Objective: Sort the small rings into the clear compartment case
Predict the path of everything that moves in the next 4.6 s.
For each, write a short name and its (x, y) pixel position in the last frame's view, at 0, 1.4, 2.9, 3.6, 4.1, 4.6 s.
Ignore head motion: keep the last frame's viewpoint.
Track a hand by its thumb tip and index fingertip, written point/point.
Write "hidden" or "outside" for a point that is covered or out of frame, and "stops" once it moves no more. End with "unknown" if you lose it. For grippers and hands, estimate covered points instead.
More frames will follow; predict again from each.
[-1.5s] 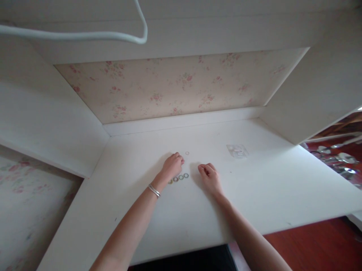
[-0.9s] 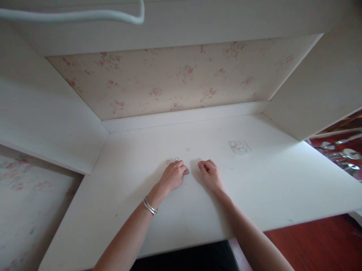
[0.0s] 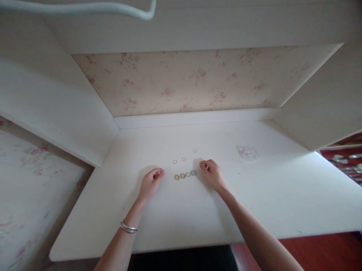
small dark ring: (175, 161) (175, 161) (175, 161) (194, 173) (194, 172) hidden
left hand: (164, 171)/(164, 171) (163, 173)/(165, 173) (175, 163)/(176, 163) (194, 173)/(196, 174) (193, 172)/(194, 173) (166, 171)/(167, 172)
right hand: (201, 164)/(199, 165) (185, 162)/(184, 165) (209, 170)/(207, 171) (210, 169)/(207, 171) (210, 170)/(207, 171) (198, 158)/(195, 153)

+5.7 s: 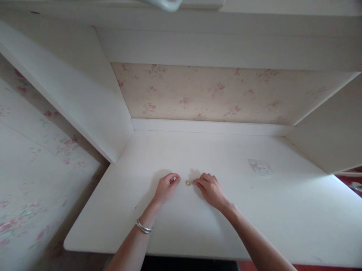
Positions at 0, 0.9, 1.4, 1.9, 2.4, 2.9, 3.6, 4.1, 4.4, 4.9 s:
clear compartment case: (260, 167) (260, 167) (263, 166) (233, 166) (198, 167) (188, 169) (186, 166) (188, 167) stops
clear case lid: (260, 166) (260, 166) (263, 164) (233, 165) (198, 165) (190, 168) (222, 163) (221, 168) stops
left hand: (180, 178)/(180, 179) (181, 178)/(181, 179) (181, 179)/(180, 180) (180, 179)/(180, 178) (194, 181)/(184, 159) (194, 179)/(188, 161) (191, 172)/(182, 157) (191, 175)/(186, 160) (192, 178)/(187, 163) (189, 178)/(185, 164)
right hand: (197, 182)/(194, 184) (220, 177)/(217, 177) (253, 165)/(262, 160) unknown

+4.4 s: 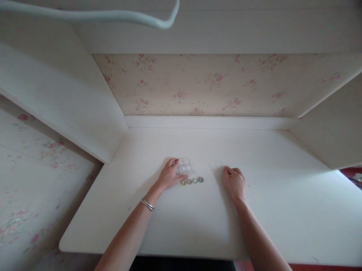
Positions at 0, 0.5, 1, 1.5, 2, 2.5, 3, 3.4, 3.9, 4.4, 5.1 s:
small yellow ring: hidden hidden (184, 182) (184, 182) (184, 182) (182, 182) (181, 166) (182, 161) (182, 163) (182, 163) hidden
small yellow ring: hidden hidden hidden hidden hidden hidden hidden hidden (184, 183) (185, 174) (187, 164)
left hand: (187, 177)/(182, 162) (183, 177)/(180, 163) (184, 186)/(185, 183) (183, 186)/(185, 184) (184, 186)/(184, 184) (180, 182)/(181, 182) (180, 167)/(182, 167) (181, 161)/(182, 160) (178, 181)/(180, 179) (181, 188)/(184, 186) (179, 189)/(182, 188)
right hand: (227, 168)/(224, 171) (227, 168)/(224, 166) (228, 168)/(225, 167) (228, 168)/(224, 167) (226, 170)/(223, 169) (189, 189)/(185, 186) (186, 189)/(182, 185) (186, 189)/(183, 186) (188, 189)/(183, 185) (188, 176)/(185, 175) (189, 166)/(187, 166)

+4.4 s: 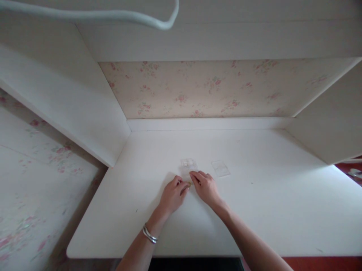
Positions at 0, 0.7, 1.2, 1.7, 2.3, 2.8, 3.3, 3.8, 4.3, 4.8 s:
small yellow ring: (190, 174) (191, 164) hidden hidden hidden hidden hidden hidden hidden hidden
small yellow ring: hidden hidden (191, 185) (190, 184) (187, 164) hidden hidden hidden hidden hidden
small yellow ring: hidden hidden hidden hidden hidden (191, 187) (193, 169) (190, 164) hidden hidden
left hand: (187, 189)/(190, 187) (185, 189)/(188, 188) (188, 188)/(191, 187) (188, 184)/(190, 186) (187, 163)/(188, 164) (186, 177)/(187, 178) (190, 193)/(192, 192) (189, 192)/(190, 195) (190, 192)/(191, 194) (189, 184)/(189, 186)
right hand: (193, 176)/(189, 175) (193, 166)/(191, 167) (196, 191)/(192, 189) (197, 189)/(192, 188) (193, 190)/(190, 190) (195, 190)/(192, 191) (196, 171)/(193, 172) (193, 163)/(191, 165) (205, 182)/(201, 181) (207, 184)/(203, 182)

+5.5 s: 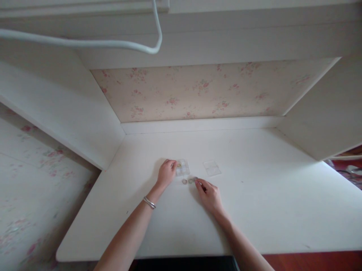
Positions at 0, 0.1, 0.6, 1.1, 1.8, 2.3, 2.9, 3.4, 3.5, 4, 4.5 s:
small pink ring: hidden hidden (184, 181) (183, 181) (179, 172) (178, 171) hidden hidden hidden hidden hidden
small pink ring: hidden hidden hidden hidden hidden hidden (186, 182) (184, 181) (184, 181) (179, 170) (179, 171)
left hand: (176, 163)/(177, 164) (174, 164)/(176, 165) (175, 179)/(176, 180) (175, 180)/(176, 183) (175, 182)/(177, 184) (176, 182)/(178, 185) (186, 186)/(187, 184) (184, 181)/(185, 182) (183, 179)/(184, 180) (179, 170)/(179, 169) (179, 180)/(181, 179)
right hand: (197, 183)/(194, 181) (197, 183)/(194, 181) (188, 184)/(186, 183) (186, 184)/(184, 184) (181, 172)/(180, 172) (193, 180)/(190, 180) (196, 184)/(193, 182) (194, 185)/(191, 183) (193, 186)/(189, 184) (188, 188)/(183, 182) (188, 188)/(185, 186)

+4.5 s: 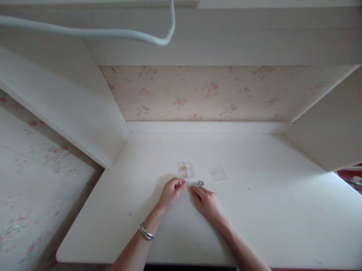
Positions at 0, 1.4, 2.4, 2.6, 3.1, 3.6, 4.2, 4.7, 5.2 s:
small pink ring: hidden (188, 188) (182, 177) hidden hidden hidden hidden hidden hidden
small pink ring: hidden hidden hidden (192, 191) (190, 181) (187, 177) hidden hidden hidden
small pink ring: hidden hidden hidden hidden (191, 195) (192, 197) (191, 197) (186, 176) (186, 175)
left hand: (185, 184)/(186, 183) (187, 186)/(188, 188) (183, 179)/(182, 179) (184, 185)/(185, 186) (190, 197)/(192, 197) (190, 197)/(190, 200) (189, 197)/(190, 199) (186, 176)/(187, 177) (186, 185)/(187, 185)
right hand: (194, 192)/(190, 190) (194, 193)/(191, 194) (194, 194)/(191, 195) (196, 194)/(192, 194) (193, 184)/(189, 184) (191, 179)/(189, 183) (205, 188)/(201, 187) (206, 189)/(201, 188) (201, 191)/(198, 188)

